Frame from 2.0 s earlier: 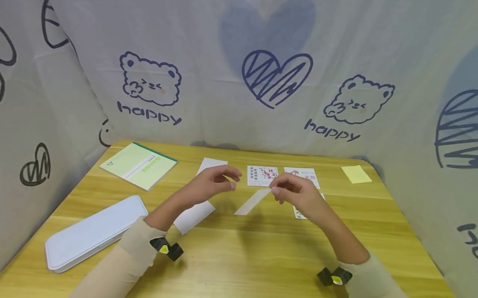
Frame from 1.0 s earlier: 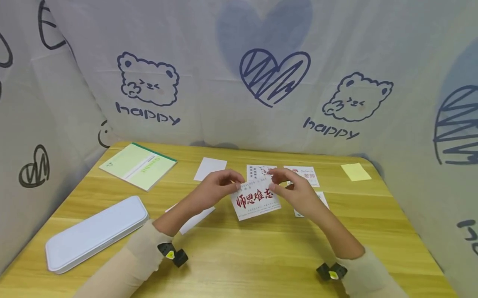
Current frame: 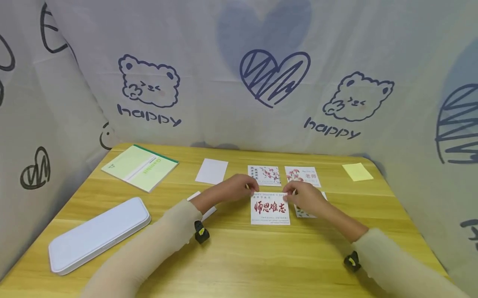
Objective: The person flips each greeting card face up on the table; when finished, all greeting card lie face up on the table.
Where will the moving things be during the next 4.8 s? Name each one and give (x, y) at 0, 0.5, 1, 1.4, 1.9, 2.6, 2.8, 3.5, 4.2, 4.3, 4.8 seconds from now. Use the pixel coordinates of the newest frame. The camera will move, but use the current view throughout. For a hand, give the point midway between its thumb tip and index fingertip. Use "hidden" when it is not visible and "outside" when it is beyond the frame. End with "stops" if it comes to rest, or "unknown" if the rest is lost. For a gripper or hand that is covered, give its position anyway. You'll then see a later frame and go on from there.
greeting card with four red calligraphy characters: (270, 208) (271, 200) (257, 201) stops
left hand: (253, 190) (254, 188) (247, 180) (219, 164) (203, 160) (206, 160) (207, 160) (208, 158) (208, 159) (206, 157) (214, 158)
right hand: (279, 193) (278, 190) (272, 186) (246, 169) (227, 165) (224, 163) (224, 163) (224, 163) (223, 162) (224, 160) (233, 161)

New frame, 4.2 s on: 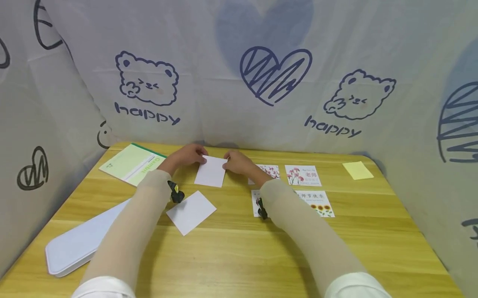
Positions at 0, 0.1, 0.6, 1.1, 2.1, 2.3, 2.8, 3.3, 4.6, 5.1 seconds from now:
greeting card with pink carnations: (211, 171) (211, 171) (220, 177) (233, 198) (247, 192) (248, 188) (246, 188) (244, 198) (233, 199) (248, 171)
left hand: (207, 158) (206, 156) (213, 157) (227, 173) (231, 175) (231, 171) (229, 173) (235, 174) (235, 171) (229, 165)
right hand: (223, 161) (223, 159) (233, 160) (248, 181) (260, 174) (263, 171) (261, 173) (250, 182) (249, 180) (265, 161)

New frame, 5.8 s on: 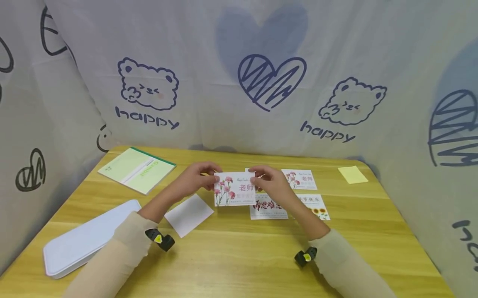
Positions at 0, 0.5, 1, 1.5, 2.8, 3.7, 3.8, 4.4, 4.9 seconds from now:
greeting card with pink carnations: (235, 189) (222, 180) (221, 177) stops
left hand: (221, 174) (212, 165) (212, 166) (211, 167) (196, 193) (194, 191) (195, 190) (193, 190) (195, 183)
right hand: (248, 173) (235, 166) (235, 167) (234, 168) (205, 204) stops

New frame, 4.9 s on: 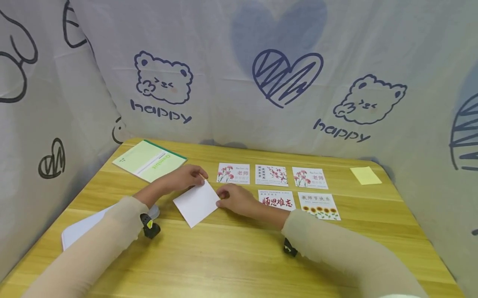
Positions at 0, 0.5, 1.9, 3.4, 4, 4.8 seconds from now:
greeting card with five red calligraphy characters: (197, 203) (211, 199) (268, 191) (260, 188) (253, 192) (239, 200)
left hand: (206, 178) (217, 174) (243, 174) (241, 169) (244, 176) (227, 184)
right hand: (216, 197) (229, 190) (280, 175) (277, 173) (273, 170) (255, 183)

